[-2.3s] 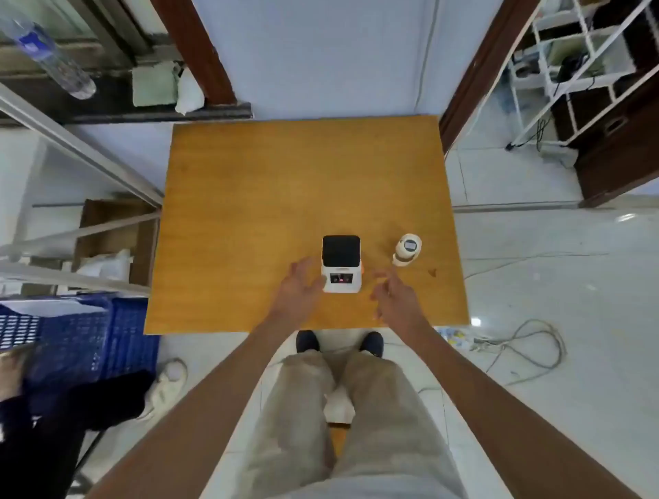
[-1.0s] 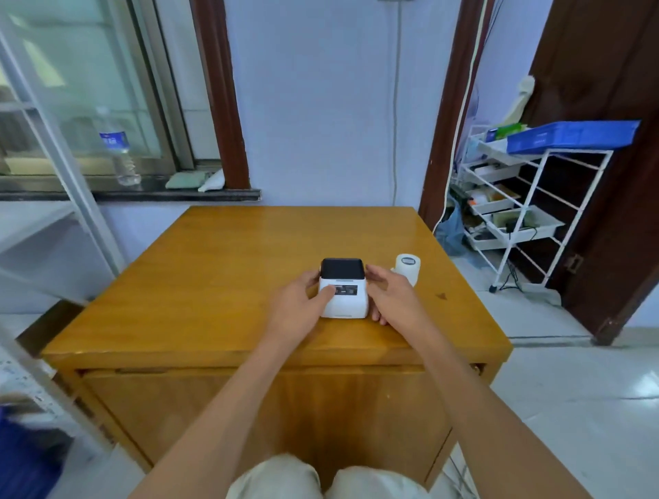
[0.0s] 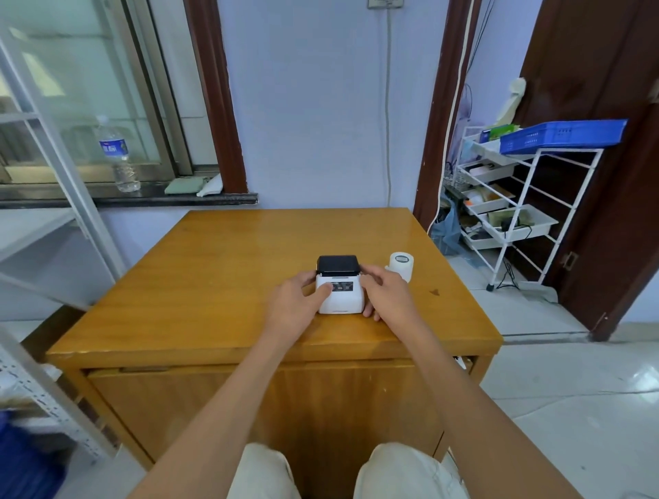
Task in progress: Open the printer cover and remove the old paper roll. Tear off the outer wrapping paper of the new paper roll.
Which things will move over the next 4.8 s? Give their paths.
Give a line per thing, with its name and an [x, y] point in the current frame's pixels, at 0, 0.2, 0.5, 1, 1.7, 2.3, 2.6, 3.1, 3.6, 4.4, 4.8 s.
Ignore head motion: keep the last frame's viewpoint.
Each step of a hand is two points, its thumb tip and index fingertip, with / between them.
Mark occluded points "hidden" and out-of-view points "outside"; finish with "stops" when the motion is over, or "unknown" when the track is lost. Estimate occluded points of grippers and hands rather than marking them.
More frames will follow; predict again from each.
white label printer with black cover: [339, 284] [338, 285] [339, 285] [339, 277] [340, 276] [341, 275] [327, 274] [318, 270] stops
thin white used paper roll: hidden hidden hidden hidden hidden hidden [338, 238] [359, 272] [373, 269] stops
left hand: [328, 281]/[319, 268] [329, 281]/[319, 269] [331, 282]/[321, 269] [332, 281]/[321, 268] [325, 279]/[326, 268] [326, 277]/[323, 266] [316, 278]/[311, 268] [307, 275]/[303, 270] [340, 285]/[303, 269] stops
right hand: [367, 275]/[361, 263] [364, 273]/[360, 264] [362, 269]/[361, 267] [357, 231]/[360, 277] [344, 264]/[345, 269] [343, 274]/[338, 274] [343, 245]/[348, 238] [362, 276]/[370, 275] [382, 275]/[385, 284] [386, 275]/[421, 276] [387, 271]/[416, 273]

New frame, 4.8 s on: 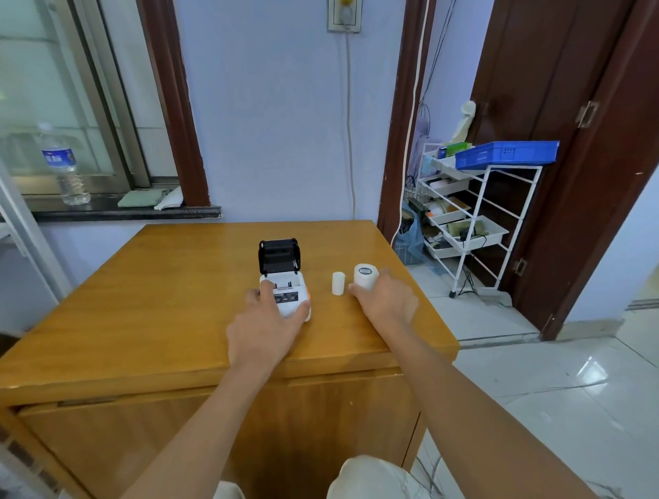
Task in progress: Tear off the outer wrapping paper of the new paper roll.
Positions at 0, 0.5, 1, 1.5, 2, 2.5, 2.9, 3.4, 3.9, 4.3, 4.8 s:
thick white new paper roll: [366, 277] [367, 282] [358, 299] [291, 381] [255, 369] [275, 365] [307, 373] [329, 409] [318, 393] [304, 421] [310, 380]
left hand: [302, 300]/[267, 284] [301, 300]/[267, 286] [294, 291]/[258, 280] [317, 361]/[312, 346] [279, 345]/[266, 328] [298, 325]/[300, 320] [317, 340]/[330, 329] [340, 372]/[361, 367] [323, 354]/[348, 358] [326, 371]/[352, 370] [304, 342]/[330, 349]
right hand: [351, 283]/[379, 285] [364, 288]/[379, 292] [354, 302]/[363, 300] [313, 379]/[317, 354] [356, 355]/[349, 358] [306, 408]/[303, 398] [337, 357]/[324, 324] [329, 408]/[316, 373] [314, 389]/[319, 352] [327, 402]/[314, 365] [319, 375]/[316, 341]

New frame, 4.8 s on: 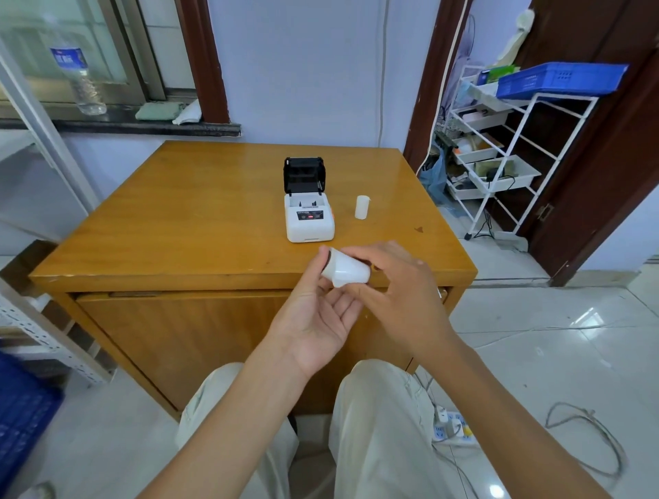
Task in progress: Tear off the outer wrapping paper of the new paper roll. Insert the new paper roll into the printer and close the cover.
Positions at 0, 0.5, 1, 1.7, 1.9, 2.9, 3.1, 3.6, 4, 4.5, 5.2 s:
thick white new paper roll: [347, 270] [352, 209] [316, 182] [311, 197] [308, 200] [304, 195] stops
left hand: [333, 249]/[356, 261] [289, 204]/[289, 206] [306, 221]/[304, 201] [305, 228]/[296, 205] [305, 227]/[296, 202] [305, 224]/[287, 182] [304, 224]/[287, 181] [302, 220]/[299, 203] stops
right hand: [345, 281]/[344, 251] [357, 215]/[352, 194] [319, 183]/[313, 174] [308, 196]/[304, 189] [301, 197]/[300, 190] [309, 190]/[299, 193] [309, 194]/[297, 197] [321, 197]/[304, 201] [320, 193]/[304, 198] [315, 192]/[307, 202] [319, 195]/[307, 195]

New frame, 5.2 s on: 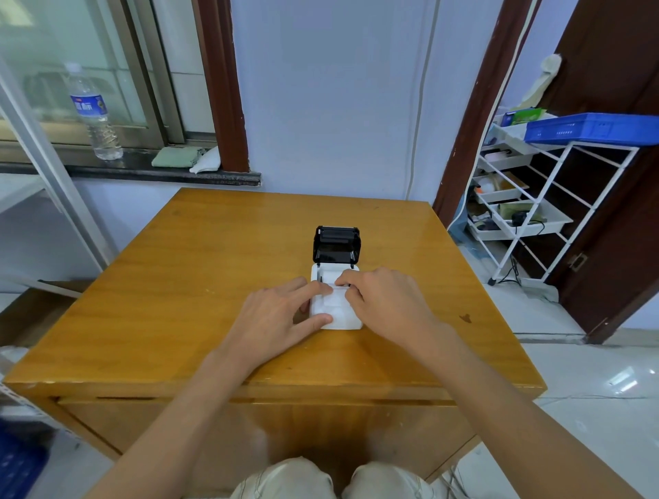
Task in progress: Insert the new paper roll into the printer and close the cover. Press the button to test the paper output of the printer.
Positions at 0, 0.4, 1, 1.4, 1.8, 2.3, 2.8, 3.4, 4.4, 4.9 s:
left hand: [330, 313]/[328, 292] [330, 314]/[327, 293] [329, 312]/[327, 293] [329, 312]/[327, 290] [330, 315]/[317, 277] [331, 311]/[312, 261] [323, 290]/[306, 270] [323, 293]/[310, 286] [325, 292]/[308, 294] [323, 291]/[307, 297]
right hand: [352, 280]/[336, 276] [362, 239]/[355, 224] [336, 256]/[338, 253] [332, 279]/[335, 267] [333, 282]/[331, 261] [337, 286]/[337, 268] [329, 261]/[333, 241] [356, 291]/[360, 283] [354, 292]/[349, 276] [356, 292]/[350, 279]

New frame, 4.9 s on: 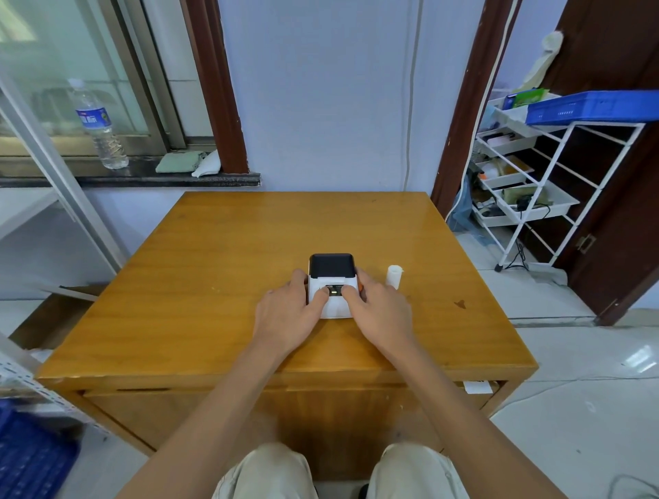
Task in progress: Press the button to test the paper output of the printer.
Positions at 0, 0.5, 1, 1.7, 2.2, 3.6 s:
right hand: [352, 283]/[346, 271] [351, 285]/[346, 273] [350, 283]/[348, 276] [350, 287]/[351, 293] [351, 285]/[354, 286] [356, 282]/[357, 281]

